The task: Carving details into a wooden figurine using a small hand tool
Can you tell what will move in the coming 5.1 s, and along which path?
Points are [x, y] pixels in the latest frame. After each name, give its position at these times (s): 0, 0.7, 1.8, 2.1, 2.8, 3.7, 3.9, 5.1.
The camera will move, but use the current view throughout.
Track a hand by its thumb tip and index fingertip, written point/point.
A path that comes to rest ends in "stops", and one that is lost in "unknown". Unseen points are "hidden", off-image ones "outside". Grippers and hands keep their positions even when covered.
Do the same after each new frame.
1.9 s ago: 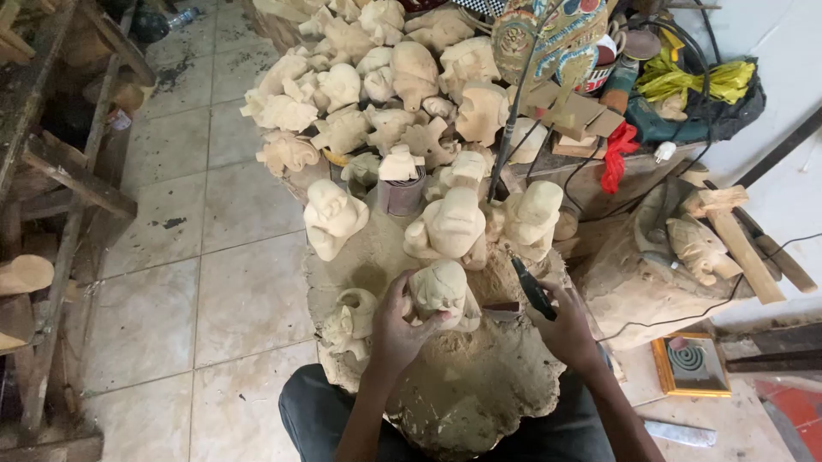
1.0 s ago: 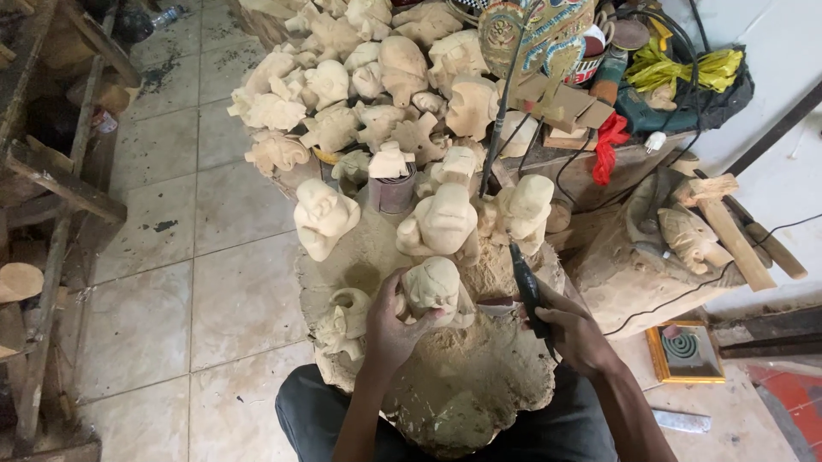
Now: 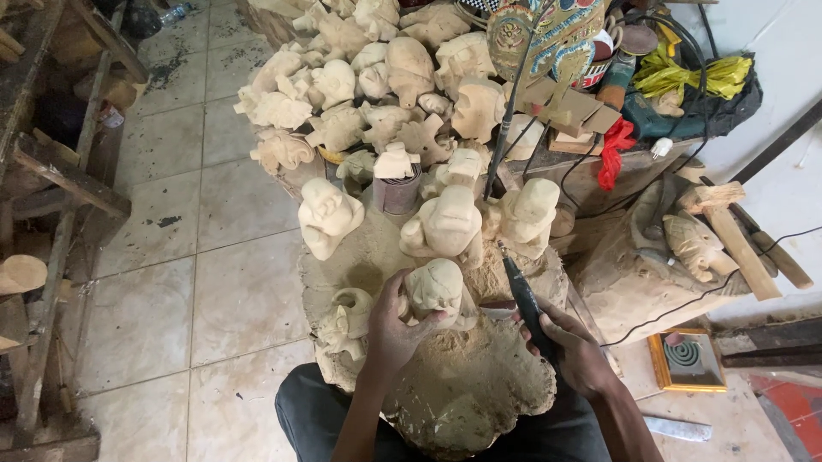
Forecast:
black rotary carving tool: [527, 304] [526, 307] [494, 314] [483, 319] stops
right hand: [541, 319]/[517, 300] [542, 323]/[526, 310] [482, 315]/[473, 279] [466, 319]/[457, 278] [462, 318]/[459, 275] stops

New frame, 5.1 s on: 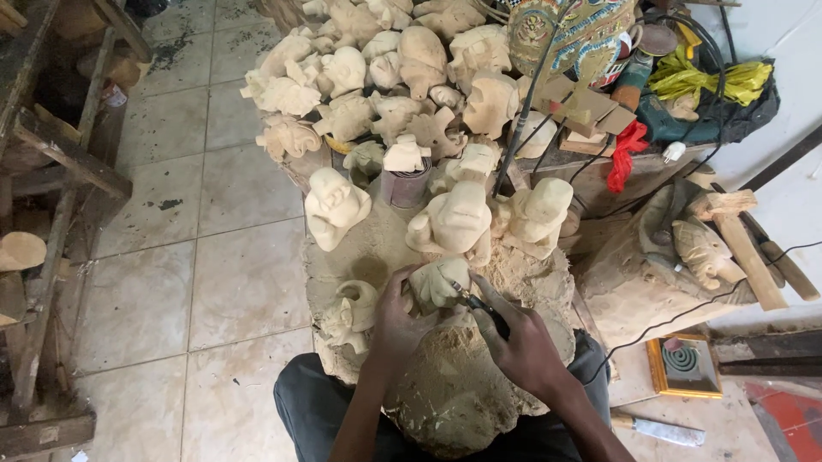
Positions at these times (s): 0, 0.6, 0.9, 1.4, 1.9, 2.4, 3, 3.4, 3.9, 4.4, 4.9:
black rotary carving tool: [492, 316] [514, 329] [499, 334] [494, 328] [494, 330] [493, 328] [486, 334] stops
right hand: [474, 314]/[472, 272] [500, 329]/[491, 295] [485, 329]/[488, 282] [479, 321]/[479, 279] [478, 324]/[479, 278] [476, 322]/[479, 278] [466, 331]/[475, 279] [463, 329]/[477, 278] [463, 328]/[477, 277] [464, 329]/[477, 278] [469, 324]/[478, 277]

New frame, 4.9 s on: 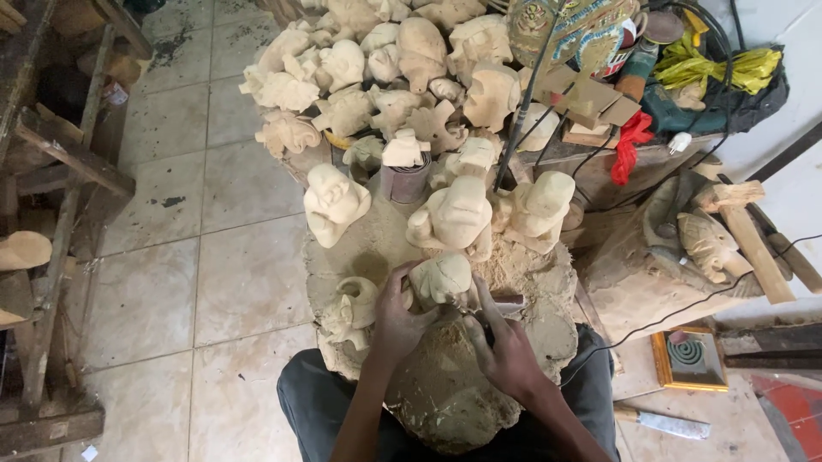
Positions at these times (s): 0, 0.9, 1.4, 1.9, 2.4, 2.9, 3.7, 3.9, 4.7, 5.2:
seated wooden Buddha figurine: [442, 284] [443, 285] [450, 286] [450, 292] [444, 293] [452, 289] [449, 278] [453, 290] stops
black rotary carving tool: [485, 330] [507, 327] [512, 335] [498, 343] [492, 329] [505, 340] [522, 334] [525, 331] [498, 311] [499, 307]
left hand: [448, 305]/[424, 263] [450, 306]/[425, 263] [457, 305]/[430, 261] [457, 318]/[431, 268] [452, 328]/[424, 264] [463, 317]/[414, 280] [449, 307]/[421, 262] [452, 315]/[428, 258] [453, 298]/[431, 259] [451, 302]/[431, 262]
right hand: [468, 322]/[476, 274] [491, 314]/[503, 268] [496, 324]/[503, 281] [479, 337]/[484, 292] [475, 318]/[484, 275] [489, 334]/[494, 288] [505, 325]/[510, 278] [506, 322]/[504, 279] [482, 307]/[481, 264] [484, 300]/[482, 256]

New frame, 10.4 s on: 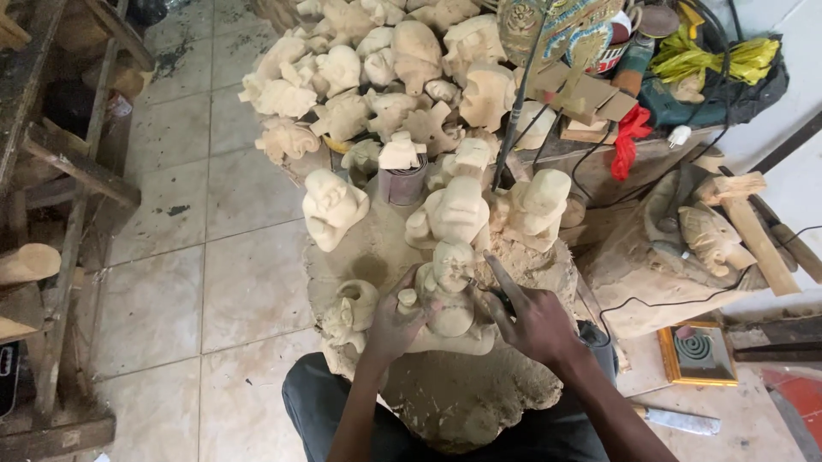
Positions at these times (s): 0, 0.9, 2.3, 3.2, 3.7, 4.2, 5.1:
black rotary carving tool: [505, 303] [504, 297] [506, 297] [501, 304] [519, 277] [508, 329] [511, 328]
left hand: [443, 299]/[423, 259] [443, 305]/[423, 262] [435, 300]/[419, 265] [438, 301]/[422, 263] [435, 295]/[415, 260] [434, 287]/[406, 259] [432, 325]/[436, 255]
right hand: [491, 301]/[489, 259] [493, 298]/[491, 252] [489, 295]/[486, 248] [483, 309]/[476, 257] [496, 291]/[497, 246] [503, 295]/[489, 277] [494, 315]/[475, 289]

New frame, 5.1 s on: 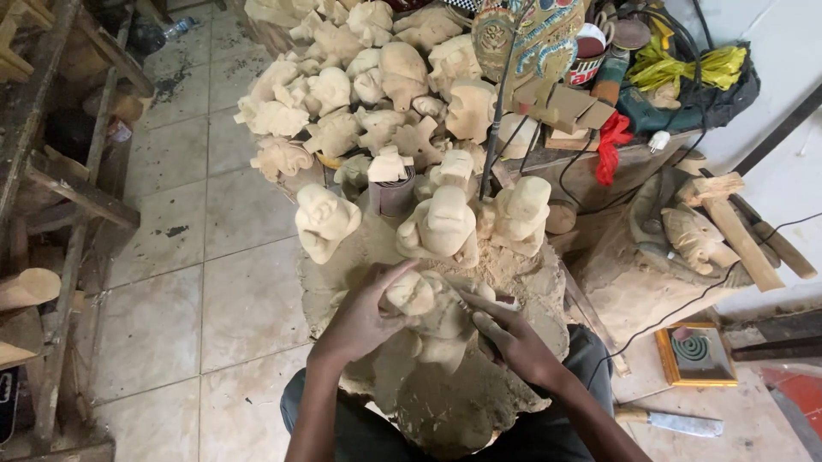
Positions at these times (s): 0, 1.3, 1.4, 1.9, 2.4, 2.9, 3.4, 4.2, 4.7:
seated wooden Buddha figurine: [432, 312] [450, 290] [451, 289] [458, 289] stops
black rotary carving tool: [492, 327] [482, 340] [483, 340] [486, 344] [475, 344] [476, 346] [479, 346] stops
left hand: [417, 328]/[418, 260] [435, 329]/[416, 298] [435, 329]/[417, 298] [434, 330]/[424, 297] [430, 332]/[417, 303] [421, 335]/[419, 308] [428, 335]/[420, 309] [424, 335]/[420, 307] [443, 339]/[422, 308]
right hand: [475, 316]/[457, 292] [462, 334]/[467, 336] [463, 333]/[467, 334] [465, 337]/[466, 335] [455, 341]/[456, 333] [456, 342]/[459, 341] [458, 341]/[458, 340] [458, 344]/[462, 342] [463, 345]/[467, 344]

